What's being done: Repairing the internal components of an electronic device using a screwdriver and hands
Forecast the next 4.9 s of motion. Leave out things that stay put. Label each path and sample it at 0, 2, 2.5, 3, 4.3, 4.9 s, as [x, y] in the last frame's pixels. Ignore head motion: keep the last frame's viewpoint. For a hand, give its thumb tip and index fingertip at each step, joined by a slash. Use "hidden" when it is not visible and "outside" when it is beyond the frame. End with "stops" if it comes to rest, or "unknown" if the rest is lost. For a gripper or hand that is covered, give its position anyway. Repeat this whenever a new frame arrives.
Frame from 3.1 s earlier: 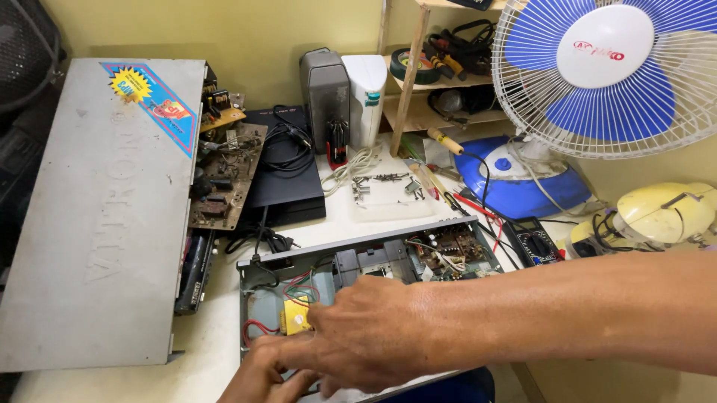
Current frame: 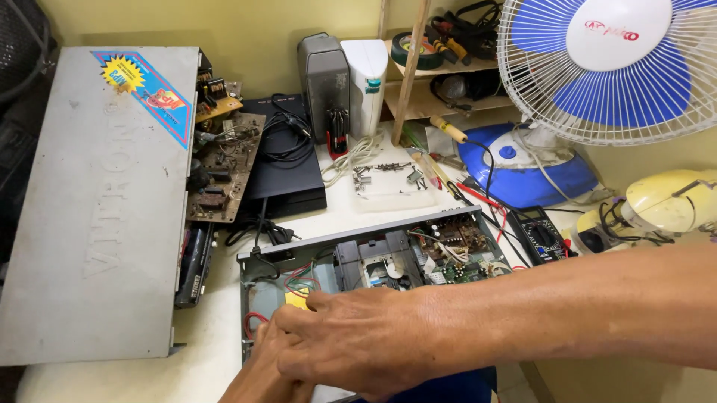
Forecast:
right hand: [320, 359]/[304, 354] [320, 369]/[291, 360] [307, 376]/[280, 362] [299, 379]/[274, 353] [317, 387]/[290, 382] [335, 374]/[281, 350]

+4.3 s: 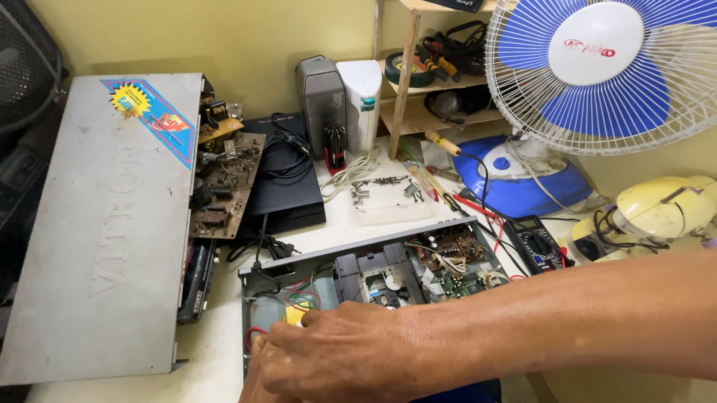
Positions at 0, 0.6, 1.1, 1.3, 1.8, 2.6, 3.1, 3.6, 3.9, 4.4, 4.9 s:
red and white screwdriver: hidden hidden hidden [293, 335] [294, 364] hidden hidden hidden [290, 351] [381, 277] [418, 178]
left hand: [323, 370]/[322, 350] [321, 373]/[307, 334] [328, 375]/[331, 323] [319, 374]/[310, 330] [331, 376]/[322, 341] [315, 366]/[318, 330] [320, 355]/[324, 327] [312, 357]/[299, 351] [306, 356]/[285, 363] [351, 294]/[354, 303] [356, 236]/[353, 217]
right hand: [316, 391]/[290, 387] [334, 379]/[281, 356] [300, 385]/[288, 373] [282, 385]/[286, 349] [305, 363]/[304, 336] [324, 380]/[286, 378] [321, 369]/[280, 354] [320, 352]/[285, 352] [302, 353]/[284, 329] [378, 287]/[369, 272] [420, 174]/[420, 152]

